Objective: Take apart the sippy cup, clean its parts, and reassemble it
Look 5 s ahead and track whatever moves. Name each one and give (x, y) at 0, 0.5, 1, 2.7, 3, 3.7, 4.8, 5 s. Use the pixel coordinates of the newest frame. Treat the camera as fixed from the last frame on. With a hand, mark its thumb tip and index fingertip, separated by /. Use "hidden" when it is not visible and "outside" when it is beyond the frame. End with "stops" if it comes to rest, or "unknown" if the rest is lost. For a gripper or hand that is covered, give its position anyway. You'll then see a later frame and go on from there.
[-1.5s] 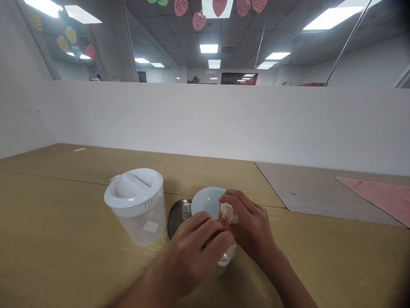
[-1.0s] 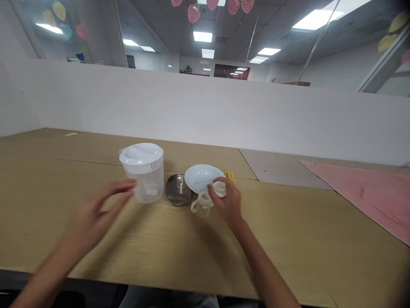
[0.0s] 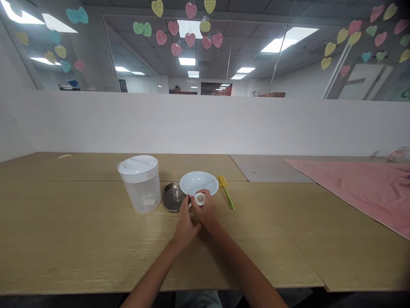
left hand: (198, 221)/(189, 196) (199, 212)/(195, 197) (198, 211)/(194, 195) (197, 209)/(189, 194) (197, 210)/(190, 197) (197, 215)/(194, 197) stops

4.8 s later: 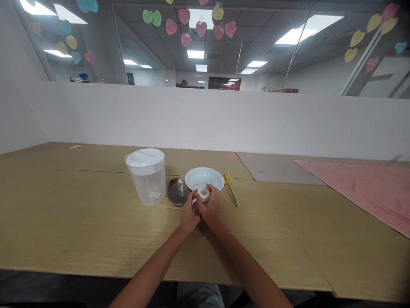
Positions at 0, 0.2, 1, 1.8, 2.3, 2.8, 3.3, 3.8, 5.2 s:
clear plastic dome cap: (181, 187) (181, 187) (181, 187) (181, 187) (181, 187) (181, 187) (179, 188) (177, 190) (205, 195)
left hand: (202, 209)/(198, 192) (203, 210)/(199, 191) (191, 201)/(189, 186) (186, 195)/(185, 203) (189, 199)/(186, 191) (190, 197)/(186, 185) (190, 197)/(186, 184) (181, 190)/(177, 185) (198, 209)/(201, 193)

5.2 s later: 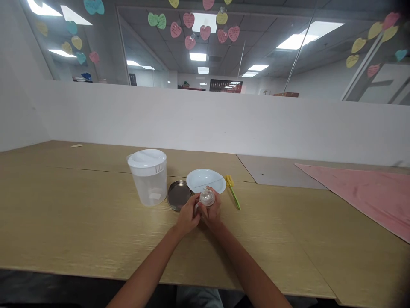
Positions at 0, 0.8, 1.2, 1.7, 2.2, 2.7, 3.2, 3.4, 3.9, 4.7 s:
clear plastic dome cap: (207, 198) (206, 194) (205, 194) (205, 194) (205, 195) (204, 195) (205, 196) (205, 196) (212, 194) (224, 186)
left hand: (199, 212)/(202, 195) (196, 207)/(201, 195) stops
right hand: (200, 203)/(211, 191) (199, 199)/(206, 189) (199, 199)/(206, 190) (199, 198)/(206, 193) (200, 198)/(206, 200) (199, 199)/(204, 192) (200, 199)/(204, 193) (200, 199)/(204, 195) (205, 196)/(212, 187) (220, 187)/(229, 180)

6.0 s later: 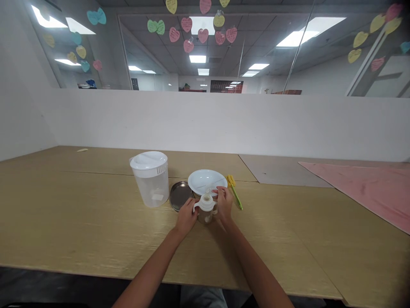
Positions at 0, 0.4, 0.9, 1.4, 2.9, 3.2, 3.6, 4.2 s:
clear plastic dome cap: (213, 192) (210, 189) (208, 184) stops
left hand: (195, 207)/(201, 203) (195, 207)/(200, 202) (195, 206)/(200, 203) (206, 220)/(203, 195) stops
right hand: (219, 187)/(216, 189) (220, 186)/(213, 190) (197, 203)/(200, 196) (201, 200)/(204, 194) stops

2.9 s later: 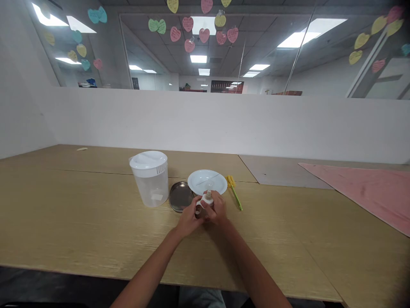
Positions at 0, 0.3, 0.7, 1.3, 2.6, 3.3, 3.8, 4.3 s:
right hand: (203, 201)/(205, 196) (203, 201)/(204, 196) (204, 202)/(203, 194) (203, 202)/(204, 195) (217, 195)/(217, 186) (217, 195)/(217, 187) (204, 200)/(208, 189) (208, 198)/(209, 190)

